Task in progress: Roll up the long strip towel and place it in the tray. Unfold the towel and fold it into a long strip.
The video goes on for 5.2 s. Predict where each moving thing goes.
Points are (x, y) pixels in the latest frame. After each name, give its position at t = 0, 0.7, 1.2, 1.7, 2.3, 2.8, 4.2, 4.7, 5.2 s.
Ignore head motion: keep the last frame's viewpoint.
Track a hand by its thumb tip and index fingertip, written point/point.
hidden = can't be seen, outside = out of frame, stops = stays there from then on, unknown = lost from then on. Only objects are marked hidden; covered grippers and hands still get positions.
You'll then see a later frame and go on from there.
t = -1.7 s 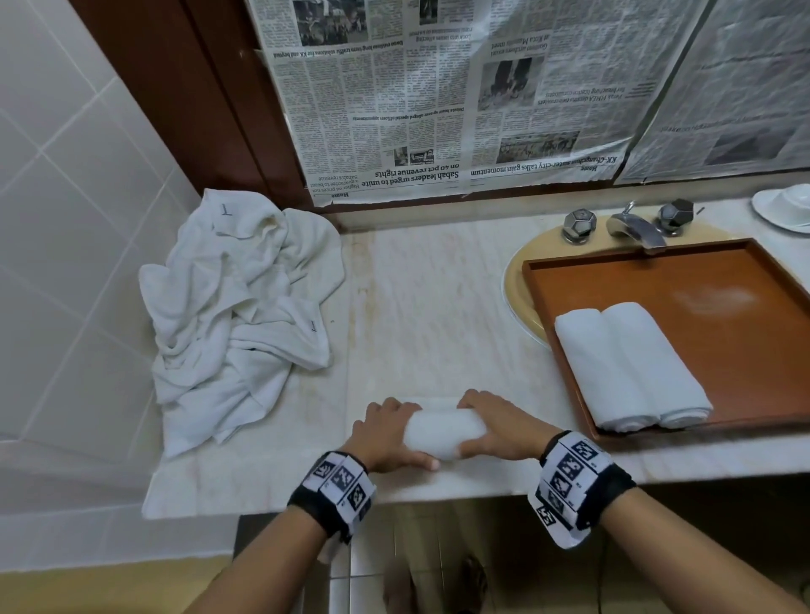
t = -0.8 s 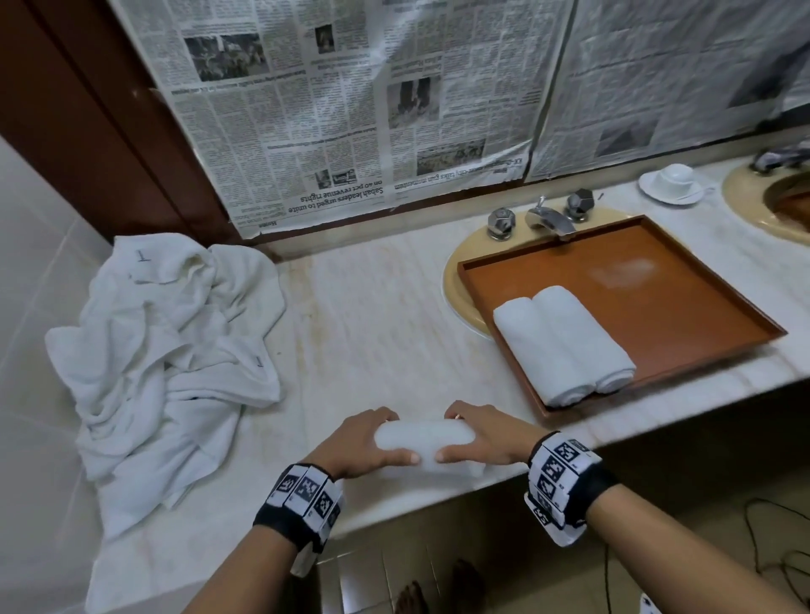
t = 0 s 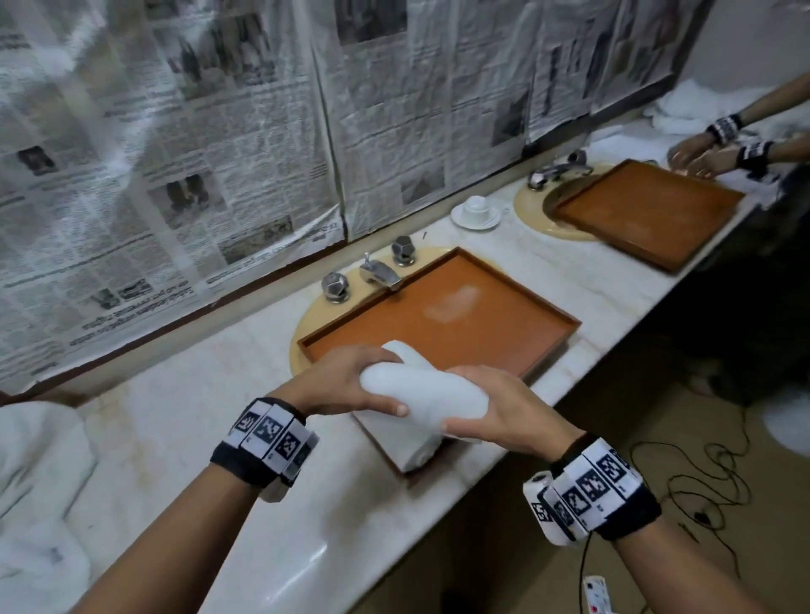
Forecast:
rolled white towel: (425, 394) (454, 353) (454, 361) (453, 359) (448, 354) (455, 358) stops
left hand: (405, 408)/(403, 367) (447, 345)/(447, 323) (446, 349)/(445, 329) (448, 345)/(441, 321) (436, 336)/(427, 309) (337, 407)/(319, 372) outside outside outside
right hand: (442, 425)/(444, 373) (462, 368)/(479, 354) (460, 371)/(474, 369) (463, 361)/(474, 377) (458, 357)/(473, 333) (378, 390)/(391, 347) outside outside (125, 571)/(97, 581)

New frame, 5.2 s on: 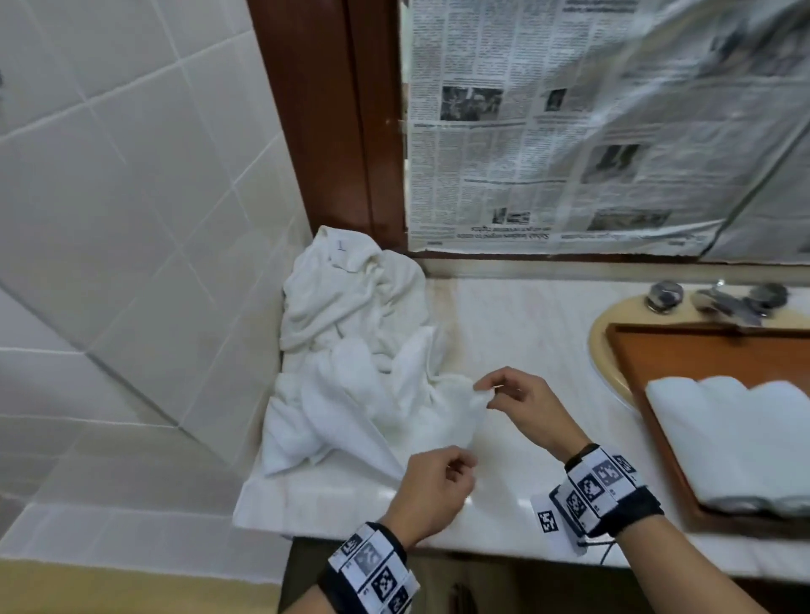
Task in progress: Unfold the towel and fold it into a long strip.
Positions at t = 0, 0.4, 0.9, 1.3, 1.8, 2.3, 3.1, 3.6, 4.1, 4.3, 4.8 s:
white hand towel: (399, 411) (459, 435) (483, 434) (486, 431) (493, 494) (533, 559) (566, 565) (559, 541) (574, 495) (561, 467) (515, 394)
left hand: (470, 472)/(477, 465) (460, 387)/(465, 366) (491, 380)/(510, 372) (463, 387)/(463, 380) (476, 470)/(468, 461) (488, 463)/(483, 448) (444, 436)/(442, 441) (437, 381)/(433, 387) (446, 350)/(449, 352) (442, 328)/(445, 330) (435, 314)/(438, 315)
right hand: (492, 402)/(479, 394) (536, 461)/(532, 425) (560, 488)/(556, 448) (597, 466)/(592, 444) (596, 448)/(585, 437) (606, 469)/(600, 466) (664, 456)/(664, 465) (682, 406)/(668, 401) (686, 355)/(680, 362) (655, 333)/(652, 336) (583, 316)/(579, 318)

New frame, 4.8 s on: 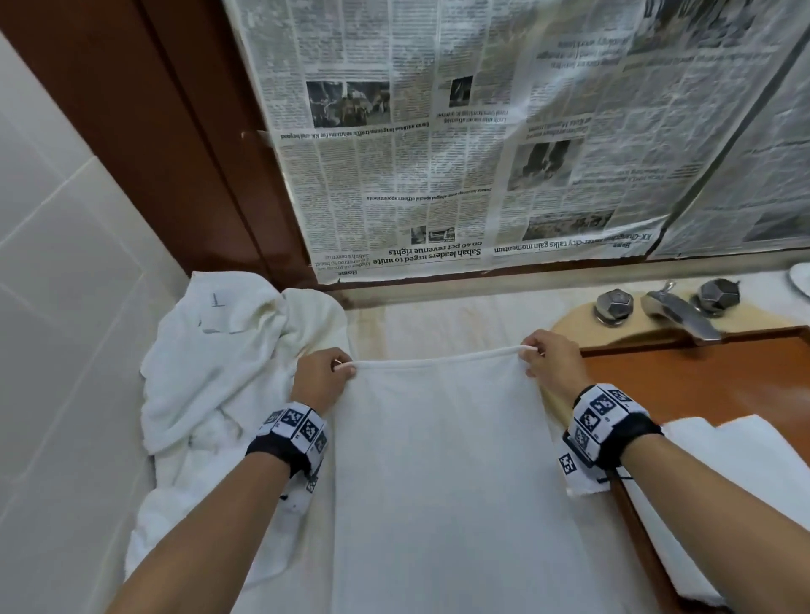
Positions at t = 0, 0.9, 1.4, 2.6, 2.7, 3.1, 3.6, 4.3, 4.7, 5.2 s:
white hand towel: (449, 487) (440, 462) (441, 466) (445, 467) (447, 464) (446, 463) (456, 460) (470, 456) (473, 451) (408, 448)
left hand: (351, 372)/(354, 375) (421, 388)/(417, 366) (414, 403)/(402, 375) (416, 393)/(399, 366) (415, 388)/(399, 360) (397, 394)/(379, 367) (487, 366)/(490, 348) (503, 351)/(511, 351) (517, 338)/(525, 339) (400, 346)/(403, 345)
right hand: (527, 353)/(522, 358) (425, 385)/(424, 363) (455, 404)/(460, 377) (460, 395)/(469, 363) (458, 388)/(468, 357) (488, 388)/(507, 359) (530, 413)/(534, 412) (531, 405)/(534, 403) (549, 401)/(549, 403) (437, 399)/(439, 402)

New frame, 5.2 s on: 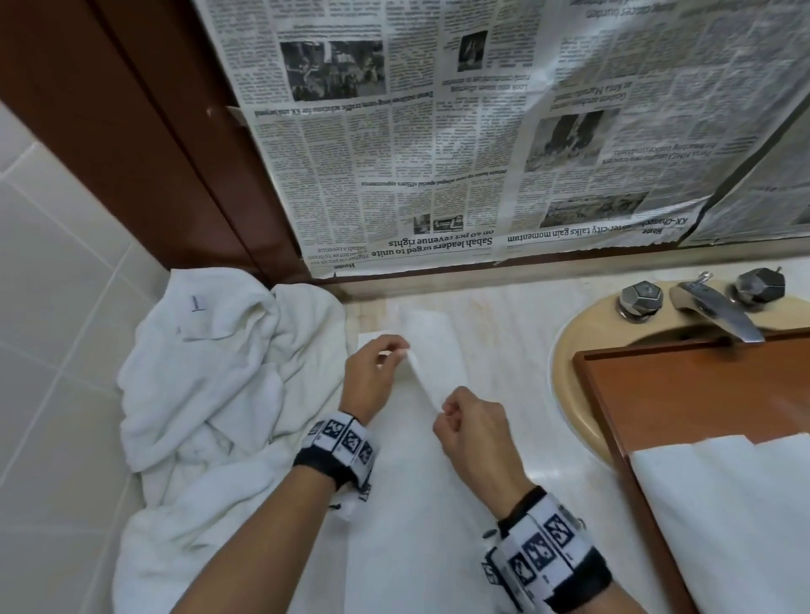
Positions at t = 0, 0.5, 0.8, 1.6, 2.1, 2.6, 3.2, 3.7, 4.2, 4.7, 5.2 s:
white hand towel: (411, 468) (397, 472) (398, 474) (402, 466) (399, 461) (395, 466) (403, 482) (444, 464) (445, 478) (438, 497) (424, 498)
left hand: (402, 351)/(406, 349) (365, 372)/(362, 371) (364, 376)/(349, 365) (345, 376)/(341, 369) (379, 366)/(372, 342) (370, 391)/(360, 364) (374, 425)/(359, 395) (418, 392)/(402, 364) (405, 421)/(416, 411) (408, 428)/(413, 421) (375, 426)/(390, 419)
right hand: (443, 416)/(445, 420) (371, 434)/(375, 438) (362, 442)/(365, 442) (409, 380)/(413, 353) (394, 374)/(395, 348) (415, 413)/(420, 379) (431, 432)/(434, 394) (479, 397)/(477, 362) (464, 450)/(471, 448) (460, 486)/(471, 487) (373, 508)/(391, 513)

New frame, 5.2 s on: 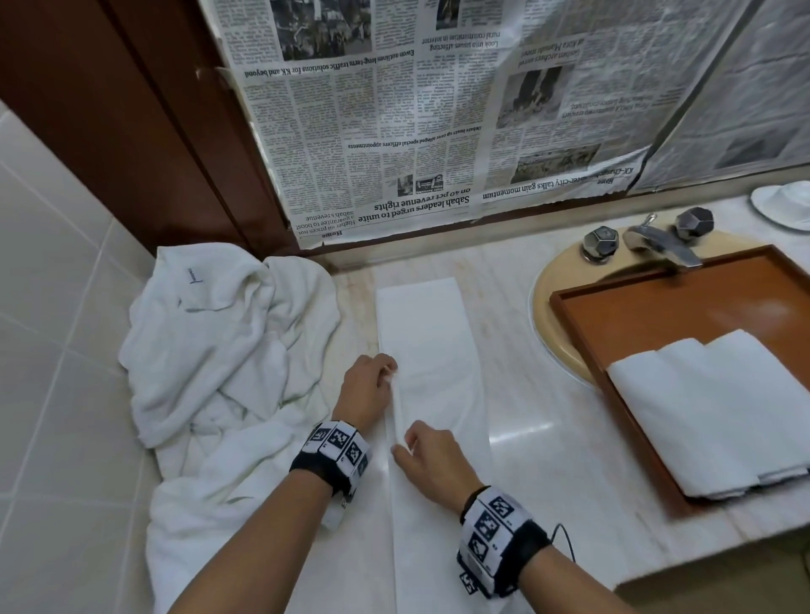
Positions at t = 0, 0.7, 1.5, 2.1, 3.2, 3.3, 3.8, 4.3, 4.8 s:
white hand towel: (437, 433) (445, 439) (443, 427) (442, 404) (446, 402) (447, 404) (452, 431) (455, 446) (450, 449)
left hand: (381, 380)/(394, 372) (391, 391)/(390, 374) (383, 372)/(372, 346) (409, 341)/(396, 316) (407, 343)/(391, 319) (407, 342)/(391, 318) (417, 412)/(424, 398) (415, 417)/(418, 413) (402, 426)/(410, 421)
right hand: (394, 444)/(410, 449) (405, 487)/(407, 461) (466, 359)/(466, 334) (446, 324)/(448, 299) (468, 327)/(462, 303) (467, 320)/(462, 297) (460, 434)/(466, 417) (471, 462)/(481, 455) (438, 490)/(449, 487)

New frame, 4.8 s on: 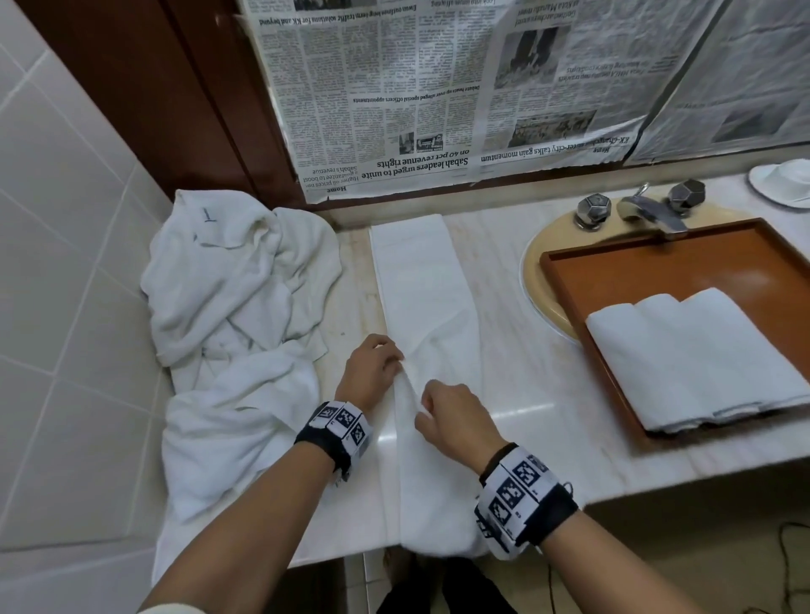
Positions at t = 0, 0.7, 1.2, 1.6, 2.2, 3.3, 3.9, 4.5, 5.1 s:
white hand towel: (434, 382) (436, 391) (441, 386) (436, 384) (437, 377) (451, 371) (448, 379) (438, 378) (439, 382)
left hand: (393, 364)/(400, 361) (408, 367)/(403, 343) (413, 371)/(401, 341) (421, 357)/(416, 329) (416, 362)/(403, 333) (420, 358)/(425, 343) (410, 366)/(418, 364) (389, 379)/(400, 376) (425, 390)/(419, 357)
right hand: (420, 411)/(430, 410) (460, 363)/(474, 366) (493, 366)/(504, 372) (447, 352)/(442, 334) (469, 356)/(463, 331) (472, 364)/(475, 354) (439, 410)/(449, 412) (404, 474)/(407, 458) (450, 395)/(447, 365)

